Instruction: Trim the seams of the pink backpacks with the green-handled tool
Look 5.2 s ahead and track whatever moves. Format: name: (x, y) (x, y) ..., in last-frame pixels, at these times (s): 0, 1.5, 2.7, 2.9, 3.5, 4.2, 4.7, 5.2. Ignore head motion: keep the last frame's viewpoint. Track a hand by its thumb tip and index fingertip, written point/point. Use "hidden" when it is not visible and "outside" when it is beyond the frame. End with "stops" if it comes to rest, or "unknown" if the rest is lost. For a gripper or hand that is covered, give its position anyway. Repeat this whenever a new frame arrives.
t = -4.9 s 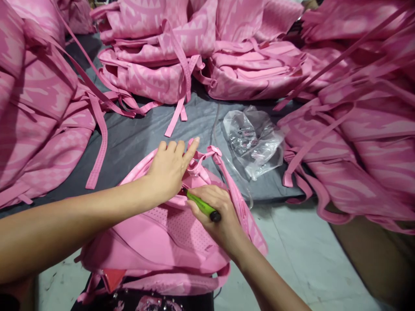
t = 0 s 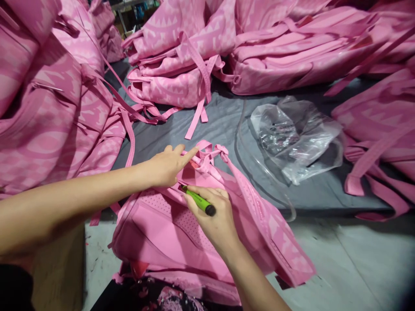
green-handled trimming tool: (200, 202) (197, 198) (297, 169) (350, 170) (291, 250) (235, 192) (218, 191) (200, 193)
pink backpack: (196, 232) (189, 230) (196, 218) (191, 222) (180, 265) (179, 238) (176, 236) (174, 215)
small black card: hidden hidden hidden (321, 168) (214, 202) (196, 180) (197, 190) hidden
left hand: (172, 174)/(199, 149) (172, 174)/(197, 148) (168, 172)/(191, 149) (173, 173)/(193, 149) (205, 201)/(202, 205) (167, 194)/(178, 189) (159, 197)/(153, 166) (170, 194)/(161, 169)
right hand: (187, 195)/(186, 190) (182, 192)/(181, 186) (297, 165)/(302, 167) (346, 171)/(337, 168) (245, 220)/(238, 199) (217, 185)/(211, 186) (216, 194)/(200, 196) (206, 188)/(193, 192)

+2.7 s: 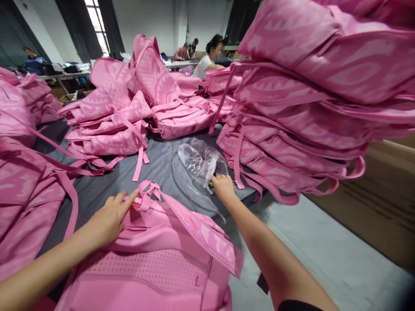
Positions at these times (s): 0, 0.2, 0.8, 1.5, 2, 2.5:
green-handled trimming tool: (212, 183) (228, 178) (188, 248) (162, 220) (159, 223) (151, 231)
pink backpack: (152, 259) (147, 267) outside (132, 292) (127, 292) (129, 268)
small black card: hidden (218, 180) (145, 236) (136, 221) (144, 230) hidden
left hand: (117, 222)/(136, 192) (122, 221)/(137, 192) (137, 238)/(138, 243) (116, 247)/(125, 236) (107, 254)/(95, 223) (120, 246)/(108, 222)
right hand: (211, 181)/(214, 181) (226, 180)/(224, 179) (163, 240)/(162, 226) (152, 219)/(148, 222) (158, 226)/(147, 234) (154, 224)/(145, 232)

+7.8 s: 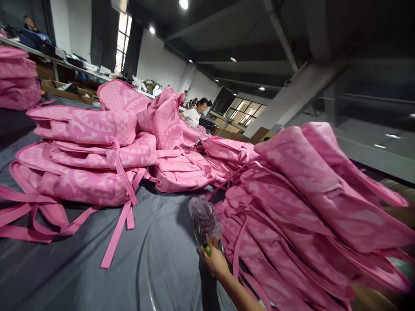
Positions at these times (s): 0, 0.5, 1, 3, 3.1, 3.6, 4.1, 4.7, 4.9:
green-handled trimming tool: (208, 251) (204, 251) (200, 256) outside outside outside outside outside outside
pink backpack: (182, 170) (182, 170) (183, 170) outside outside outside outside outside outside
clear plastic bag of cards: (205, 221) (210, 230) (208, 227) (214, 236) stops
right hand: (204, 248)/(207, 237) (205, 250)/(207, 236) (200, 257)/(204, 237) outside outside outside outside outside outside

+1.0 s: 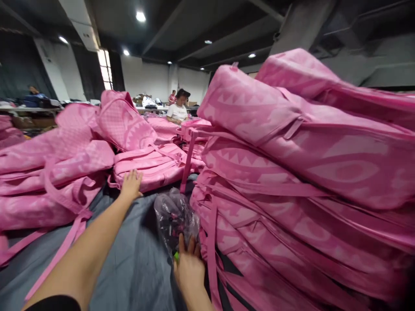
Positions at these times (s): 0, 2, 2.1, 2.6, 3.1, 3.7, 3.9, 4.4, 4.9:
green-handled trimming tool: (177, 257) outside outside hidden outside outside outside outside outside
pink backpack: (150, 167) outside outside outside outside outside outside outside outside
clear plastic bag of cards: (176, 221) (165, 228) stops
left hand: (141, 193)/(143, 174) outside outside outside unknown
right hand: (177, 259)/(181, 234) outside outside unknown

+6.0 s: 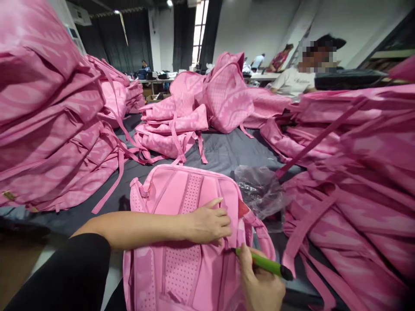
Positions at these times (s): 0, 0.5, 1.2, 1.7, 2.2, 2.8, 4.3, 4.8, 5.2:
green-handled trimming tool: (263, 262) (251, 261) (233, 259) (237, 310) (239, 280) (237, 265) (234, 257) (233, 258) (222, 251)
pink backpack: (188, 246) (184, 232) (186, 274) (199, 299) (202, 283) (203, 273) (199, 269) (205, 276) (208, 282)
left hand: (228, 243)/(223, 231) (220, 226)/(217, 217) (204, 221)/(211, 212) (210, 245)/(238, 206) (211, 225)/(237, 206) (209, 224)/(231, 200) (211, 220)/(240, 203) (196, 227)/(225, 195) (190, 223)/(217, 194)

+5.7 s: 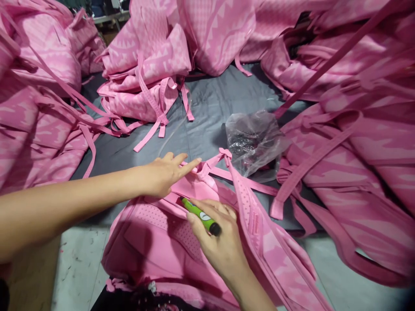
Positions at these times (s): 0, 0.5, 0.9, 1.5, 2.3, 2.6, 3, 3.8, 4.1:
green-handled trimming tool: (200, 216) (193, 215) (191, 212) (294, 237) (248, 177) (243, 170) (338, 195) (247, 225) (242, 200)
pink backpack: (191, 242) (191, 241) (189, 241) (182, 236) (195, 228) (192, 229) (182, 234) (171, 270) (179, 250)
small black card: hidden hidden hidden hidden hidden hidden (285, 166) (209, 231) (199, 186)
left hand: (166, 183)/(201, 160) (168, 182)/(198, 162) (169, 182)/(198, 161) (165, 181)/(194, 163) (163, 183)/(193, 163) (163, 183)/(194, 162) (184, 179)/(198, 155) (182, 227)/(193, 224) (161, 204)/(167, 199)
right hand: (187, 212)/(186, 201) (182, 208)/(177, 197) (182, 207)/(177, 197) (260, 203)/(246, 192) unknown

